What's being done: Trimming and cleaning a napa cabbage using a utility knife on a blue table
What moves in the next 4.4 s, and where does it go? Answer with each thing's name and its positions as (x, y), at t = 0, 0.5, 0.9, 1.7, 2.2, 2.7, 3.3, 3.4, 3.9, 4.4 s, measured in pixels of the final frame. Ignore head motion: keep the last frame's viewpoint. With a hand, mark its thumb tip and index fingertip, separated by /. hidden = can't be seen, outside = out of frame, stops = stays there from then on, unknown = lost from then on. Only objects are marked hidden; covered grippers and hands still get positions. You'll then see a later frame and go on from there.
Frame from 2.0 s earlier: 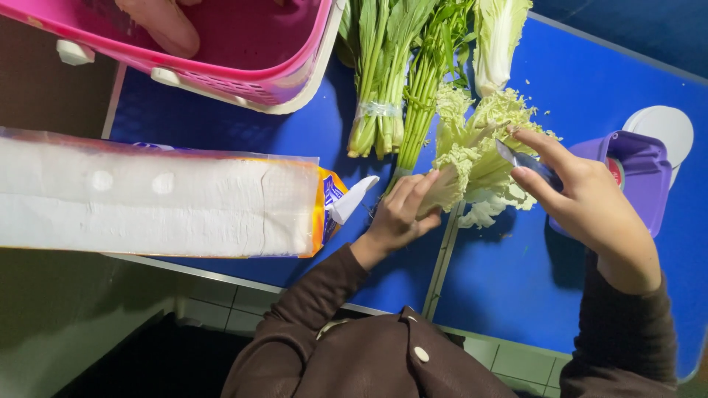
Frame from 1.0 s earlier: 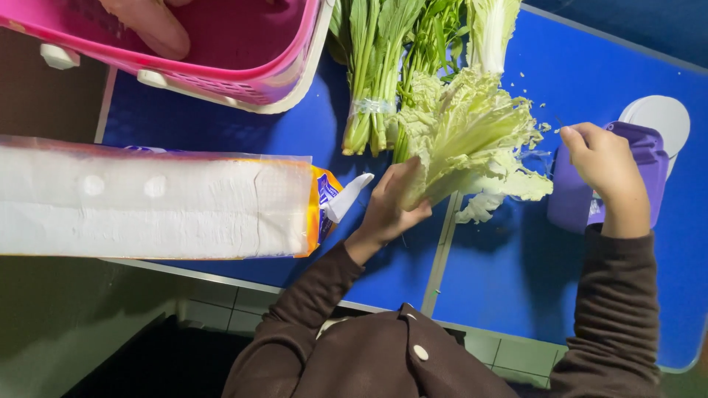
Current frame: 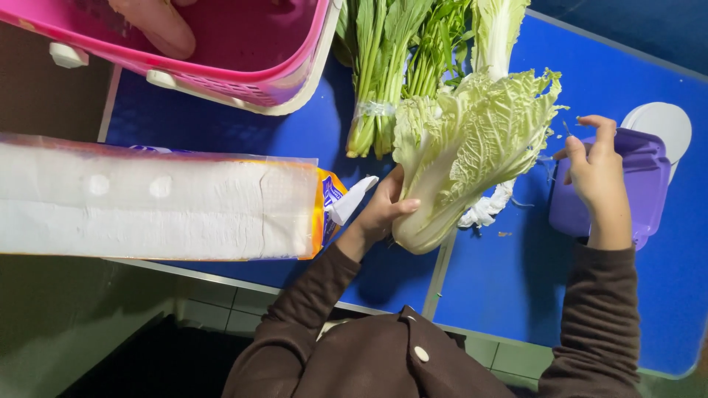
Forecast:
blue utility knife: (575, 144) (592, 143) (604, 142) (501, 230) (491, 210) (502, 208) (617, 168) (614, 163) (600, 150) (568, 113)
right hand: (572, 140)/(578, 125) (568, 145)/(583, 116) (589, 131)/(574, 147) (482, 231)/(499, 218) (478, 213)/(493, 208) (479, 217)/(500, 205) (605, 133)/(575, 86) (604, 131)/(558, 95) (591, 124)/(550, 116) (573, 117)/(549, 93)

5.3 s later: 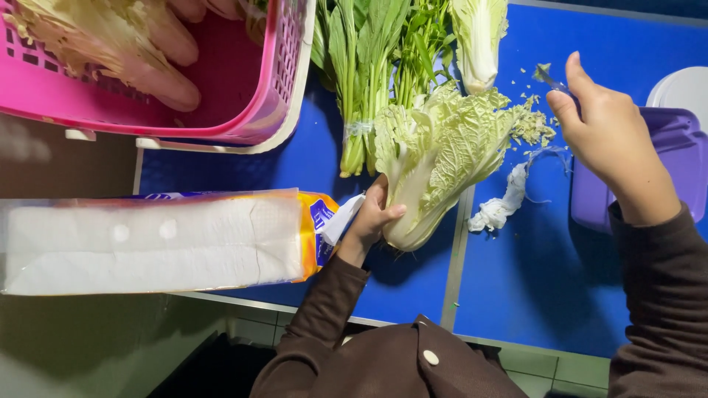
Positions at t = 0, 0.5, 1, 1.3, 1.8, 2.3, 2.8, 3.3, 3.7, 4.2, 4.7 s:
blue utility knife: (560, 88) (557, 114) (554, 143) (523, 117) (558, 91) (549, 119) (509, 138) (528, 133) (564, 103) (568, 103) (577, 142)
right hand: (556, 95)/(571, 55) (526, 143)/(502, 87) (521, 126)/(479, 110) (514, 130)/(491, 108) (556, 103)/(541, 70) (555, 129)/(538, 79) (503, 145)/(475, 120) (506, 144)/(490, 119) (564, 107)/(557, 98) (566, 105)/(564, 112) (556, 106)/(582, 59)

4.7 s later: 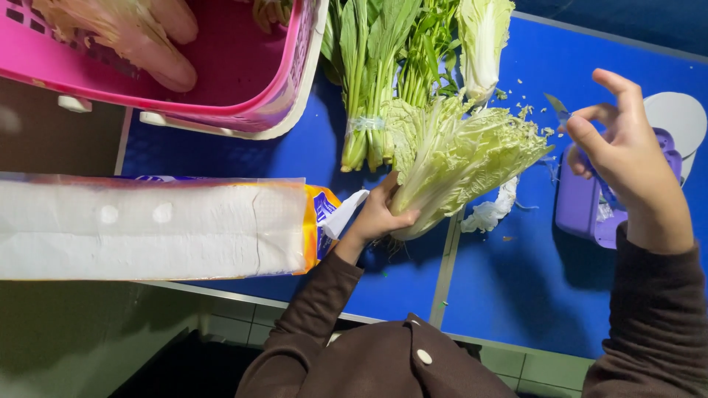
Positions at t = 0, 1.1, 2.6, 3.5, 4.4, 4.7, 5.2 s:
large leafy napa cabbage: (454, 164) (456, 161) (456, 155) (443, 151) stops
blue utility knife: (584, 153) (571, 110) (621, 115) (564, 189) (519, 201) (515, 202) (533, 170)
left hand: (420, 214)/(411, 178) (420, 215)/(410, 186) (418, 209)/(404, 197) (410, 209)/(393, 206) stops
right hand: (569, 117)/(594, 75) (552, 112)/(540, 81) (595, 118)/(605, 107) (574, 144)/(532, 133) (558, 144)/(527, 126) (548, 139)/(522, 131) (538, 132)/(518, 121)

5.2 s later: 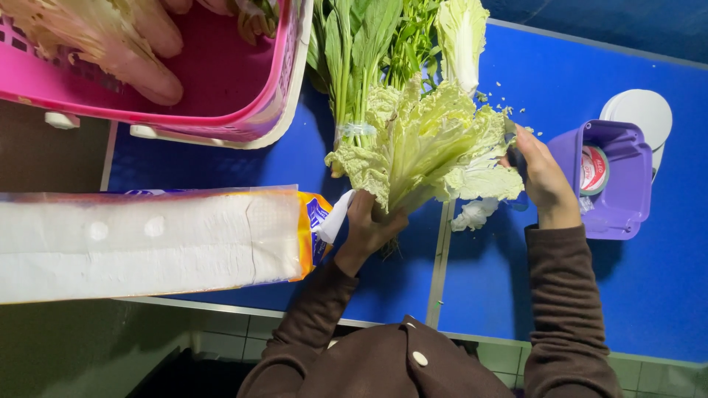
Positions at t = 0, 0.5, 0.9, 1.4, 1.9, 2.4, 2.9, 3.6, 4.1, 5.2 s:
large leafy napa cabbage: (427, 153) (426, 151) (422, 147) (464, 219) (464, 211) (434, 178) (441, 184) (427, 178) stops
blue utility knife: (515, 166) (509, 136) (519, 142) (541, 181) (560, 94) (534, 142) (559, 189) (493, 200) (491, 202) (494, 212)
left hand: (407, 211)/(379, 210) (405, 209)/(380, 210) (399, 207)/(380, 192) (426, 233)/(442, 208) (421, 258)/(435, 201) (394, 228)/(402, 179) (399, 234)/(402, 180) (414, 234)/(398, 174) (413, 233)/(395, 179) (409, 228)/(390, 179)
right hand: (518, 130)/(499, 120) (508, 139)/(509, 113) (508, 141)/(518, 107) (496, 185)/(473, 161) (540, 88)/(526, 63) (522, 133)/(544, 99) (545, 154)/(513, 139) (455, 197)/(456, 175) (462, 183)/(480, 180) (506, 198)/(490, 147)

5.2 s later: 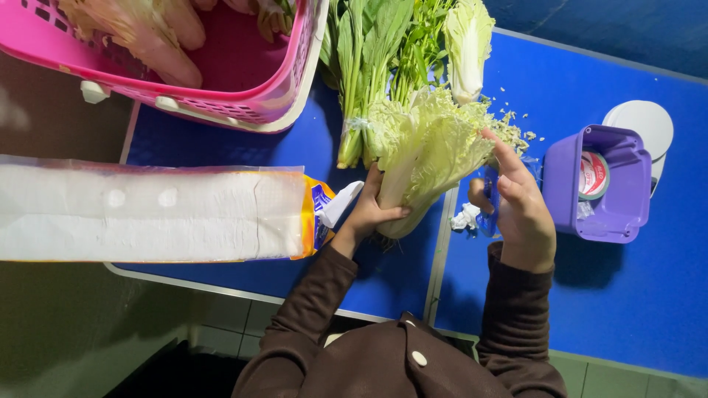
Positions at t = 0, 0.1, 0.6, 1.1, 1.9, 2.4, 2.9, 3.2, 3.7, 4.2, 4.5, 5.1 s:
large leafy napa cabbage: (426, 161) (427, 161) (427, 160) (423, 160) (418, 156) (422, 158) (433, 172) (435, 174) (431, 168) stops
blue utility knife: (490, 197) (494, 193) (489, 188) (488, 179) (530, 143) (519, 168) (516, 176) (524, 171) (496, 226) (452, 224) (459, 203) (485, 208)
left hand: (409, 213)/(393, 165) (407, 214)/(391, 167) (408, 213)/(389, 163) (408, 212)/(389, 157) (406, 206)/(381, 154) (402, 208)/(381, 155) (390, 216)/(394, 165) (387, 218)/(399, 168) (399, 216)/(398, 162) (411, 219)/(397, 159) (410, 221)/(398, 158) (403, 216)/(396, 156)
right hand: (501, 182)/(489, 135) (509, 181)/(494, 128) (490, 179)/(488, 140) (485, 169)/(487, 136) (523, 136)/(531, 109) (512, 163)/(515, 141) (505, 171)/(511, 157) (514, 175)/(530, 147) (507, 199)/(490, 168) (466, 201)/(463, 184) (463, 203)/(464, 183) (477, 205)/(474, 184)

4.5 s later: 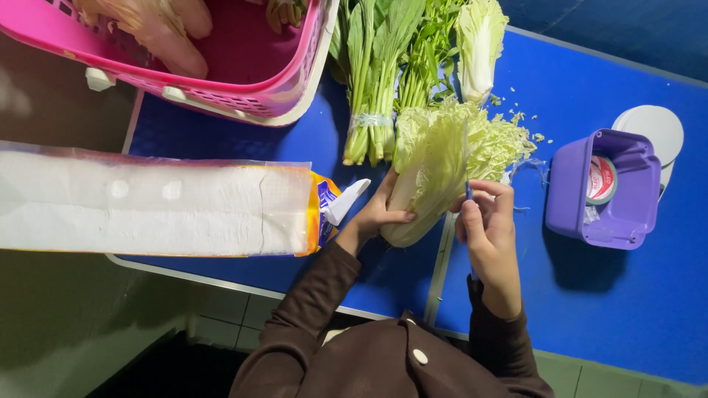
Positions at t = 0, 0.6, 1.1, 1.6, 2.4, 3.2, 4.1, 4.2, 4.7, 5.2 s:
blue utility knife: (469, 205) (497, 210) (492, 209) (484, 201) (484, 221) (483, 225) (481, 215) (482, 213) (497, 187) (546, 159)
right hand: (473, 204)/(475, 184) (489, 207)/(487, 185) (484, 205)/(483, 183) (475, 202)/(491, 169) (494, 194)/(505, 151) (511, 188)/(488, 183) (498, 187)/(495, 153) (496, 186)/(493, 152) (492, 180)/(502, 145) (543, 161)/(549, 133)

